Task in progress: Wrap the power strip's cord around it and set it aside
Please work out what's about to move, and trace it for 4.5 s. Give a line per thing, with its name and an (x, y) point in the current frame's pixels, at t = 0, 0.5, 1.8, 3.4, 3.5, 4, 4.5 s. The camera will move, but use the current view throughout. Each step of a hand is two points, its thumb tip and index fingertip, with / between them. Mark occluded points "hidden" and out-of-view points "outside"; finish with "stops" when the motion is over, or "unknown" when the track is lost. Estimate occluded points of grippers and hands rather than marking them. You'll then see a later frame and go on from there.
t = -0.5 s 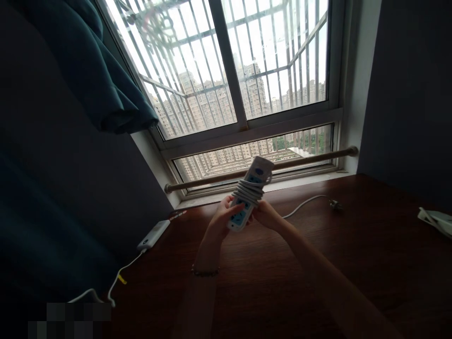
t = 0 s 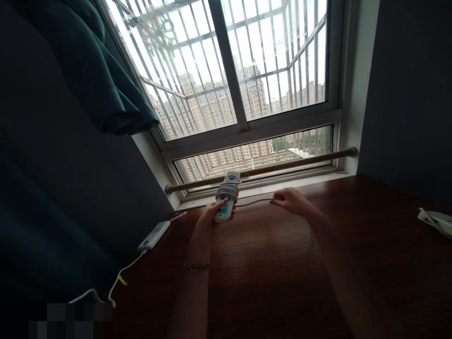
white power strip with blue sockets and cord: (227, 195) (263, 211) (241, 196) (265, 206) (265, 208) (267, 225) (280, 235)
left hand: (228, 200)/(232, 203) (257, 206)/(264, 217) (218, 222)/(219, 200) (259, 227)/(256, 207) (256, 227)/(255, 208) (262, 238)/(260, 227) (263, 250)/(266, 234)
right hand: (270, 203)/(276, 206) (268, 199)/(272, 201) (241, 208)/(242, 220) (274, 206)/(278, 208) (273, 209)/(278, 210) (265, 219)/(269, 225) (267, 216)/(269, 218)

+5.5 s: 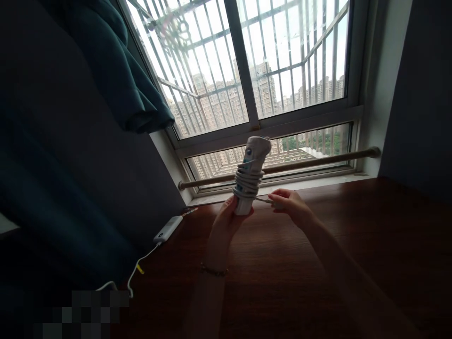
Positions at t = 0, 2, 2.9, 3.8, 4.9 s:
white power strip with blue sockets and cord: (249, 178) (251, 184) (249, 179) (248, 195) (417, 233)
right hand: (267, 196)/(268, 198) (252, 217)/(262, 217) (264, 201)/(273, 195) (253, 216)/(264, 224) outside

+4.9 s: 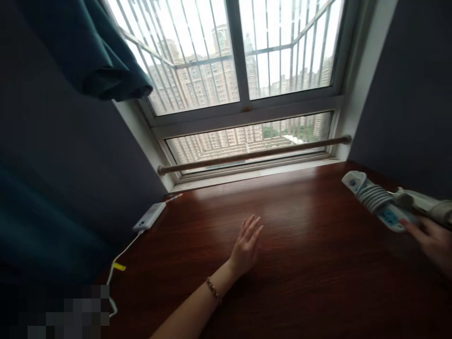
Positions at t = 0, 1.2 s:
white power strip with blue sockets and cord: (376, 200) (421, 215)
left hand: (259, 243)/(265, 231) (257, 248)/(257, 258)
right hand: (405, 227)/(410, 229) outside

